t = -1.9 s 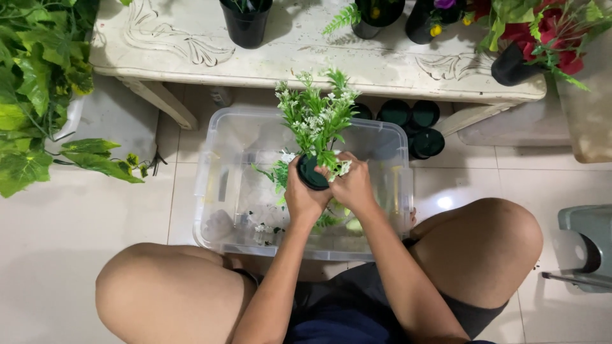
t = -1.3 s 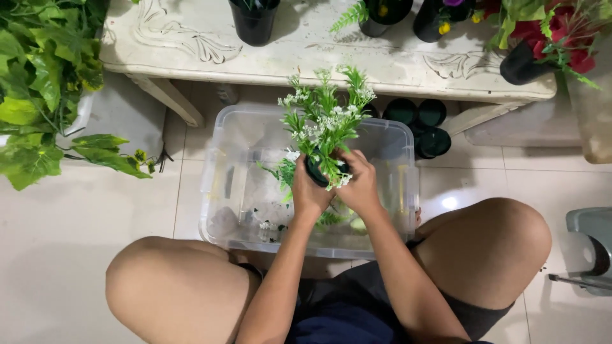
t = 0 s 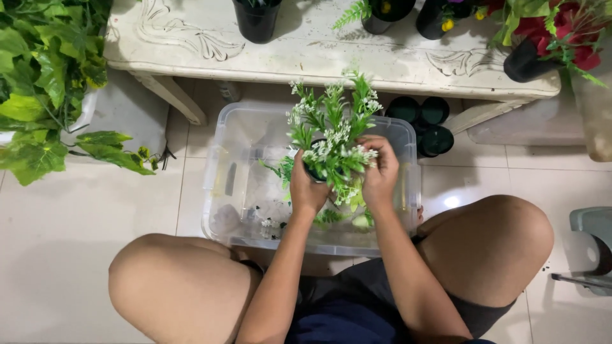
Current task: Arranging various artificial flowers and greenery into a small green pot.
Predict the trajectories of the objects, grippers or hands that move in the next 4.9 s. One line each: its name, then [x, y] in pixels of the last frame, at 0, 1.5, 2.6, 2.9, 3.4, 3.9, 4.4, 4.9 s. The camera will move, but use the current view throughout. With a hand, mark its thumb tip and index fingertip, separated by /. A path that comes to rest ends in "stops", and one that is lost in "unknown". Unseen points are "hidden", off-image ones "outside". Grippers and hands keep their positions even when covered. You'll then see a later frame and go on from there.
small dark green pot with white-flowered greenery: [323, 161] [308, 167] [308, 166] [307, 166] [309, 166] [310, 169] [307, 172] [304, 171]
left hand: [334, 178]/[301, 146] [306, 170]/[300, 153] [319, 175]/[293, 149] [310, 167]/[292, 150] [310, 173]/[298, 158] [286, 176]/[291, 173] [299, 170]/[297, 159] [277, 193]/[297, 154]
right hand: [366, 148]/[361, 150] [316, 191]/[312, 171] [311, 210]/[316, 159] [322, 205]/[312, 155] [324, 206]/[298, 164] [327, 162]/[320, 147] [286, 187]/[301, 146] [286, 192]/[298, 146]

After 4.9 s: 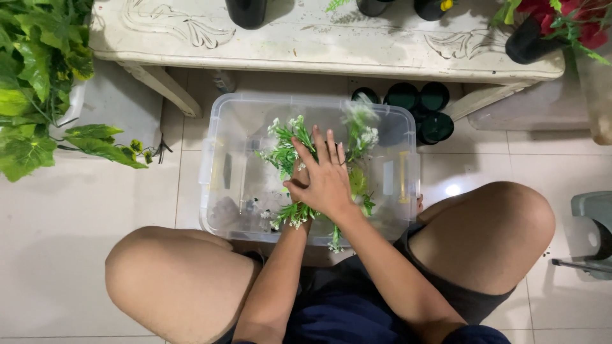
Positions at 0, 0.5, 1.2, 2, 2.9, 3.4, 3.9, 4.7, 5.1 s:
small dark green pot with white-flowered greenery: [302, 161] [304, 164] [305, 158] [292, 152] [283, 154] stops
dusty pink lavender sprig: hidden hidden [337, 165] [337, 165] [326, 170] [332, 199] stops
left hand: [276, 184]/[296, 143] [284, 179]/[300, 151] [312, 173]/[290, 150] [265, 167]/[279, 157] [304, 168]/[268, 163] [305, 167]/[277, 154] [302, 165]/[272, 156] [301, 163]/[266, 157] [302, 163]/[265, 157]
right hand: [284, 182]/[296, 135] [288, 176]/[299, 135] [318, 163]/[333, 133] [324, 191]/[327, 175] [344, 163]/[344, 154] [321, 198]/[322, 173] [324, 180]/[328, 175] [322, 167]/[342, 130] [329, 173]/[338, 143]

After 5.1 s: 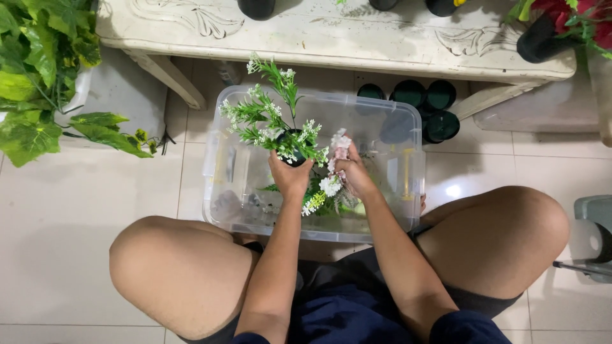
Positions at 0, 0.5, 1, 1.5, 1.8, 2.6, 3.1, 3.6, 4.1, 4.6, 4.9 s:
small dark green pot with white-flowered greenery: [292, 146] [293, 146] [293, 145] [306, 148] [309, 150] [307, 150] [310, 151] [311, 146] stops
white and pink flower spike: [331, 172] [353, 174] [378, 115] [357, 116] [329, 127] [322, 130] [326, 131] [321, 125] [319, 122] [307, 113] [308, 118]
left hand: [311, 156]/[273, 149] [313, 155]/[275, 147] [314, 154]/[274, 148] [314, 163]/[296, 157] [312, 176]/[299, 165] [310, 164]/[304, 161] [317, 168]/[306, 158] [318, 172]/[307, 160] [324, 174]/[300, 163] [318, 169]/[299, 160] [322, 166]/[296, 150]
right hand: [337, 168]/[347, 138] [362, 148]/[343, 143] [344, 140]/[346, 153] [335, 150]/[338, 151] [330, 150]/[336, 149] [333, 155]/[339, 152] [334, 150]/[343, 155] [335, 163]/[336, 152] [339, 161]/[338, 158] [329, 160]/[328, 136] [337, 152]/[336, 132]

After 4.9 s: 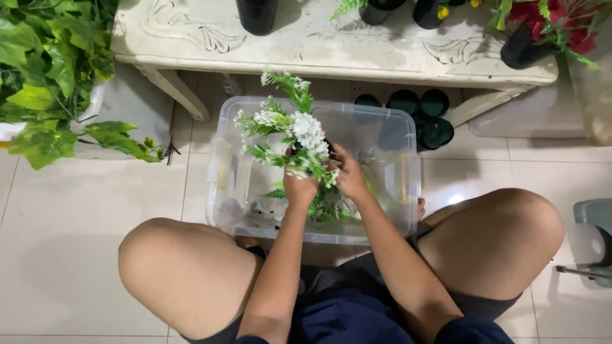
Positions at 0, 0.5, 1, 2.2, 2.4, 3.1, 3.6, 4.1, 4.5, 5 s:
small dark green pot with white-flowered greenery: [310, 153] [316, 154] [325, 150] [320, 152] [322, 152] [323, 146] [326, 149] [324, 150] [313, 148] [304, 149]
white and pink flower spike: [305, 129] [318, 114] [326, 97] [300, 105] [302, 103] [292, 92] [288, 94] [300, 96] [300, 105] [286, 107]
left hand: [319, 174]/[294, 159] [335, 168]/[306, 146] [334, 163]/[307, 148] [339, 157]/[309, 140] [343, 156]/[314, 136] [346, 156]/[320, 135] [334, 165]/[319, 140] [349, 167]/[314, 129] [339, 160]/[303, 129] [327, 159]/[294, 134]
right hand: [333, 161]/[331, 142] [336, 148]/[349, 140] [322, 156]/[343, 130] [342, 145]/[328, 131] [346, 141]/[330, 128] [352, 131]/[334, 117] [355, 139]/[339, 123] [359, 136]/[343, 128] [342, 135]/[334, 129] [325, 191]/[329, 174]

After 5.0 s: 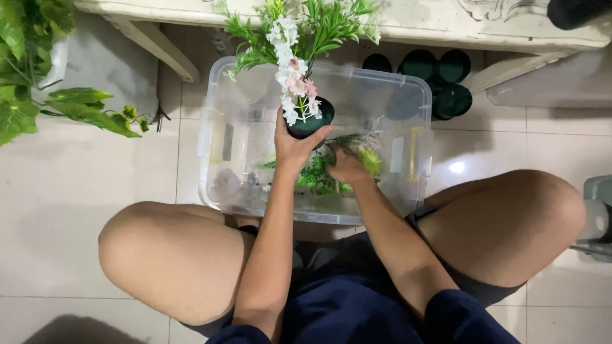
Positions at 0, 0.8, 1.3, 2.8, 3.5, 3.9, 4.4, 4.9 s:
small dark green pot with white-flowered greenery: [310, 118] [308, 117] [309, 117] [315, 120] [311, 122] [310, 122] [308, 121] [321, 133]
white and pink flower spike: [291, 67] [287, 67] [288, 68] [296, 67] [287, 66] [287, 64] [291, 70] [312, 84]
dusty pink lavender sprig: [352, 140] [350, 118] [345, 133] [351, 147] [356, 130] [360, 94] [398, 96] [424, 68]
yellow-green leaf rosette: [369, 160] [363, 135] [373, 146] [373, 146] [361, 135] [355, 130] [365, 128] [354, 131]
left hand: [336, 130]/[299, 99] [332, 129]/[296, 99] [336, 129]/[302, 101] [342, 133]/[307, 104] [337, 124]/[291, 104] [337, 126]/[292, 105] [331, 128]/[292, 105] [344, 145]/[310, 114]
right hand: [330, 163]/[334, 145] [354, 147]/[352, 143] [315, 172]/[317, 160] [314, 161]/[325, 173] [315, 160]/[326, 164] [325, 147]/[327, 139] [343, 133]/[342, 138] [371, 116]/[370, 105]

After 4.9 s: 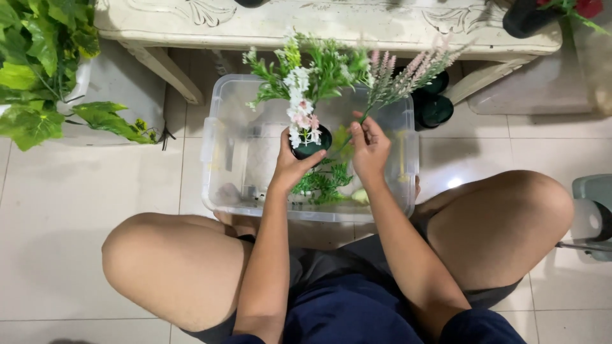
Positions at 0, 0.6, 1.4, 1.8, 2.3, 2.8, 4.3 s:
dusty pink lavender sprig: [397, 78] [405, 90] [390, 86] [385, 82] [383, 90] [390, 95] [379, 92]
left hand: [332, 151]/[300, 125] [341, 160]/[315, 134] [343, 162]/[318, 137] [341, 162]/[316, 137] [341, 157]/[313, 132] [345, 152]/[311, 121] [344, 144]/[300, 121]
right hand: [356, 124]/[354, 115] [348, 127]/[346, 128] [334, 131]/[334, 135] [330, 135]/[335, 139] [330, 141]/[335, 145] [344, 131]/[350, 123] [346, 139]/[340, 127]

